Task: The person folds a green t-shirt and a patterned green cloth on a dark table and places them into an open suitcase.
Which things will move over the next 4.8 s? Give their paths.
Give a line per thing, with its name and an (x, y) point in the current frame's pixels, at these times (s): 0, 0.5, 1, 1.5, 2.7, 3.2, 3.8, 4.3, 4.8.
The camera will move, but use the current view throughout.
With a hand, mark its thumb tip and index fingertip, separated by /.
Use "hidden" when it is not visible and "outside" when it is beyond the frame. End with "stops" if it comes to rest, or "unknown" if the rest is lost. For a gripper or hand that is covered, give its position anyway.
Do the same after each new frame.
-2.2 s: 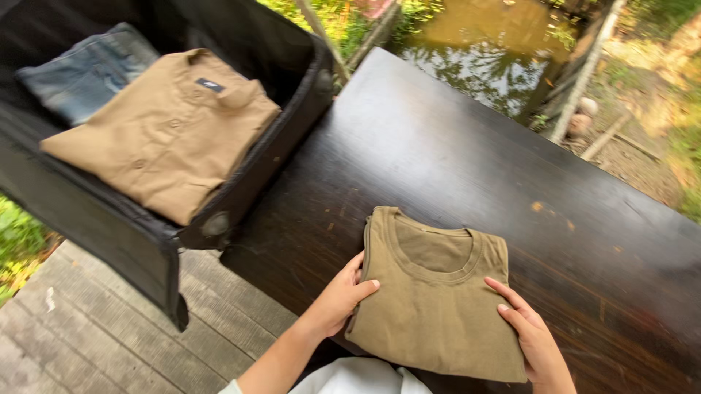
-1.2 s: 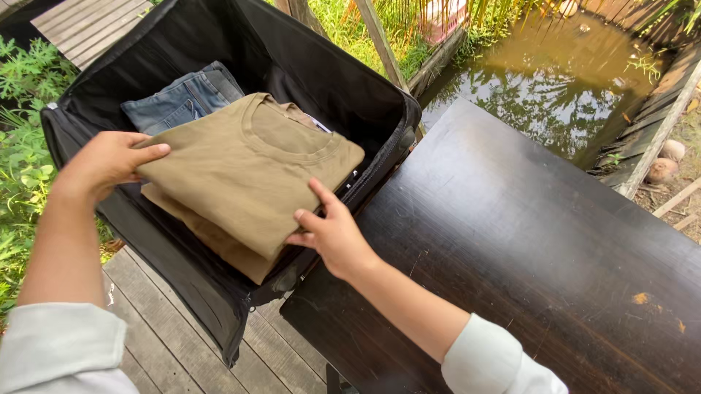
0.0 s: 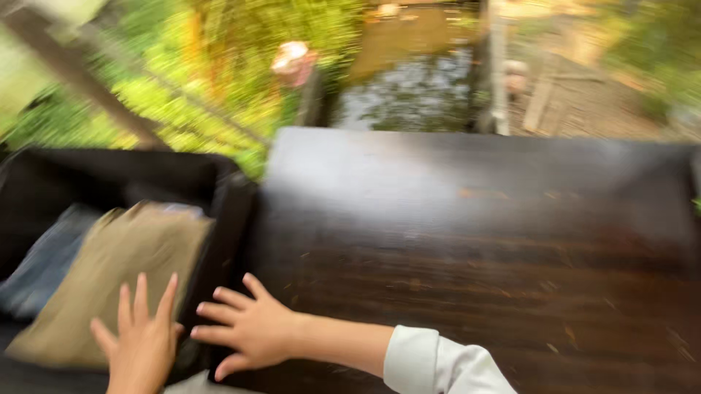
green patterned batik cloth: hidden outside outside outside (561, 245) (501, 294) (597, 260) (539, 212) (571, 221)
left hand: (182, 328)/(174, 279) (460, 332)/(469, 289) outside outside (541, 249)/(563, 201) (398, 227)/(380, 195) (491, 238)/(487, 208) (433, 168)/(430, 156) (357, 207)/(361, 208)
right hand: (223, 378)/(197, 333) (496, 329)/(505, 297) outside outside outside (592, 313)/(631, 290) (515, 264)/(526, 222) (640, 111)/(631, 98) unknown

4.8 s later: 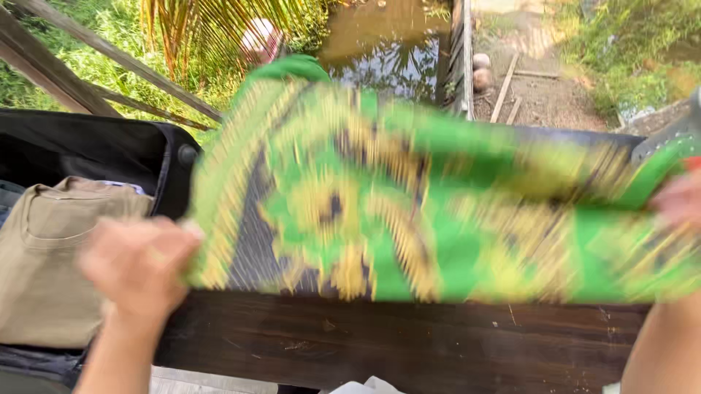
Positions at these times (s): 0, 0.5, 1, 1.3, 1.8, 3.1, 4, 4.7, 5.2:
green patterned batik cloth: (405, 202) (356, 278) (346, 257) (349, 225) (391, 199) (394, 226) (394, 247) (384, 224) (400, 241)
left hand: (194, 231)/(194, 231) (290, 319)/(280, 285) (319, 274)/(314, 238) (302, 226)/(309, 194) (339, 275)/(321, 232) (280, 335)/(272, 333) (267, 192)/(258, 180) (291, 180)/(281, 165) (247, 267)/(234, 261)

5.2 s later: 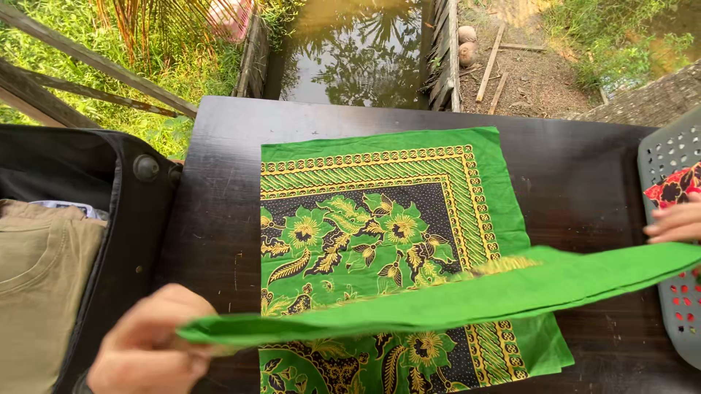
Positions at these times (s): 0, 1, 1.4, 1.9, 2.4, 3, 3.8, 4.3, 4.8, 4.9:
green patterned batik cloth: (400, 268) (397, 252) (388, 274) (379, 264) (374, 109) (378, 248) (371, 269) (363, 314) (362, 298) (361, 293)
left hand: (218, 350)/(198, 350) (245, 222)/(245, 200) (264, 268)/(239, 238) (268, 161)/(260, 152) (72, 142)/(48, 90) (269, 335)/(263, 328) (252, 379)/(263, 348) outside/(216, 371) (205, 227)/(185, 207) (212, 213)/(191, 191)
right hand: (635, 232)/(625, 210) (550, 201)/(548, 196) (554, 295)/(545, 272) (502, 173)/(513, 175) (661, 226)/(688, 208) (476, 327)/(492, 300) (562, 386)/(556, 376) (576, 377)/(570, 368) (508, 176)/(508, 170) (492, 164)/(493, 159)

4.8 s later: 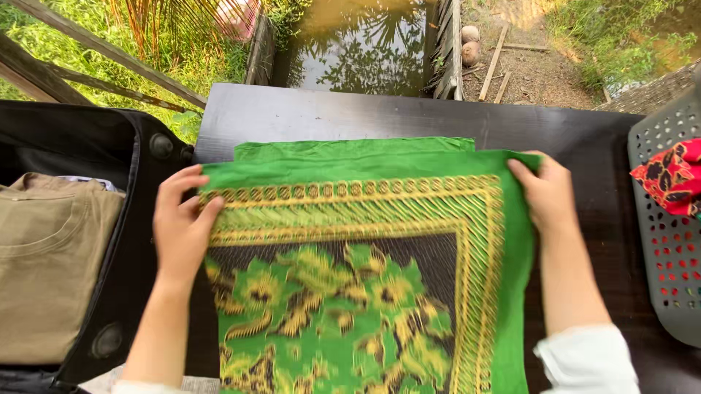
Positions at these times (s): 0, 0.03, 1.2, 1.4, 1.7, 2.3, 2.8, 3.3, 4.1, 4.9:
green patterned batik cloth: (367, 279) (366, 275) (366, 252) (359, 251) (366, 256) (358, 245) (352, 225) (355, 227) (351, 231) (348, 230)
left hand: (221, 203)/(203, 183) (227, 192)/(209, 169) (240, 150)/(232, 155) (237, 149)/(230, 150) (241, 152)/(232, 150) (233, 135)/(225, 134) (226, 140)/(213, 136) (237, 242)/(222, 234) (233, 181)/(222, 183) (232, 157)/(219, 158)
right hand: (512, 165)/(513, 160) (497, 155)/(498, 150) (465, 135)/(474, 135) (458, 135)/(468, 134) (461, 142)/(474, 138) (464, 127)/(474, 127) (458, 130)/(471, 119) (482, 226)/(488, 211) (463, 162)/(467, 151) (433, 133)/(437, 114)

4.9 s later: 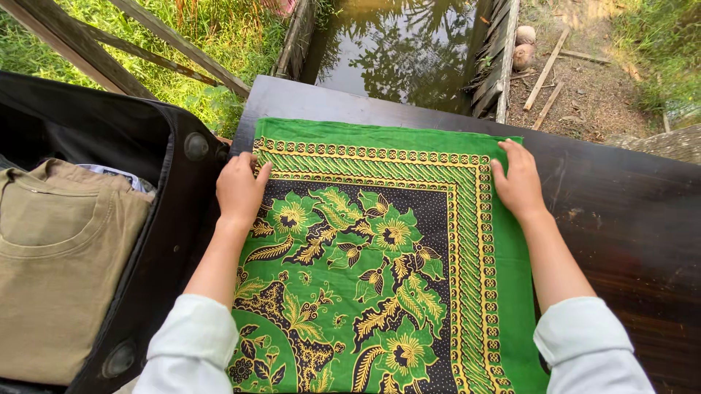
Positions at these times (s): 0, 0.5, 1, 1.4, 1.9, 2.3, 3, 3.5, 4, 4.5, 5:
green patterned batik cloth: (381, 257) (383, 258) (382, 257) (387, 251) (388, 242) (385, 245) (386, 241) (384, 233) (382, 238) (384, 236) (385, 247)
left hand: (267, 164)/(253, 163) (265, 147)/(256, 150) (261, 144)/(252, 148) (269, 133)/(265, 120) (280, 170)/(263, 140) (269, 320)/(246, 290) (223, 364)/(211, 356) (220, 366)/(213, 357) (203, 370)/(200, 364) (210, 376)/(205, 364) (231, 377)/(216, 372)
right hand: (491, 163)/(501, 143) (490, 149)/(483, 130) (499, 145)/(496, 130) (493, 151)/(497, 132) (495, 156)/(508, 128) (475, 302)/(491, 269) (531, 380)/(545, 355) outside/(538, 369) outside/(530, 384) outside/(536, 380) outside/(529, 385)

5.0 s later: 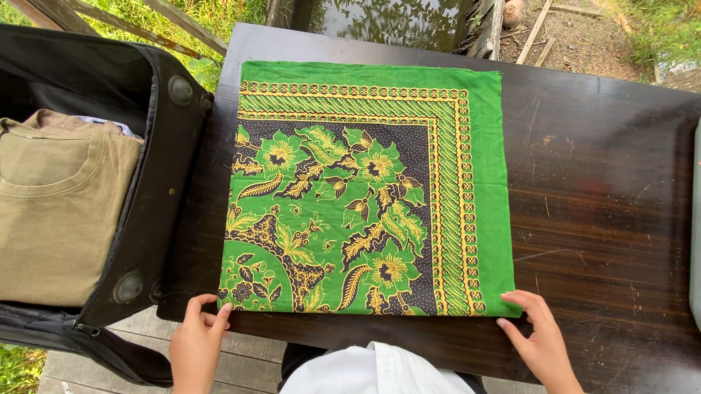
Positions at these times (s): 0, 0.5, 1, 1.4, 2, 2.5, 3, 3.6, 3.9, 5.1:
green patterned batik cloth: (368, 186) (363, 187) (365, 187) (369, 188) (381, 214) (395, 222) (389, 212) (387, 207) stops
left hand: (229, 307)/(216, 306) (212, 301)/(214, 302) (207, 303)/(215, 301) (228, 301)/(229, 308) (217, 336)/(210, 330) (205, 192)/(183, 197) (257, 143)/(248, 143) (356, 203)/(358, 171) (290, 157)/(275, 126) (255, 258)/(264, 242)
right hand: (498, 322)/(504, 297) (483, 315)/(483, 301) (482, 316)/(484, 300) (493, 313)/(491, 301) (558, 320)/(556, 312) (584, 210)/(589, 203) (513, 157)/(517, 149) (361, 207)/(361, 169) (453, 155)/(470, 126) (499, 269)/(496, 250)

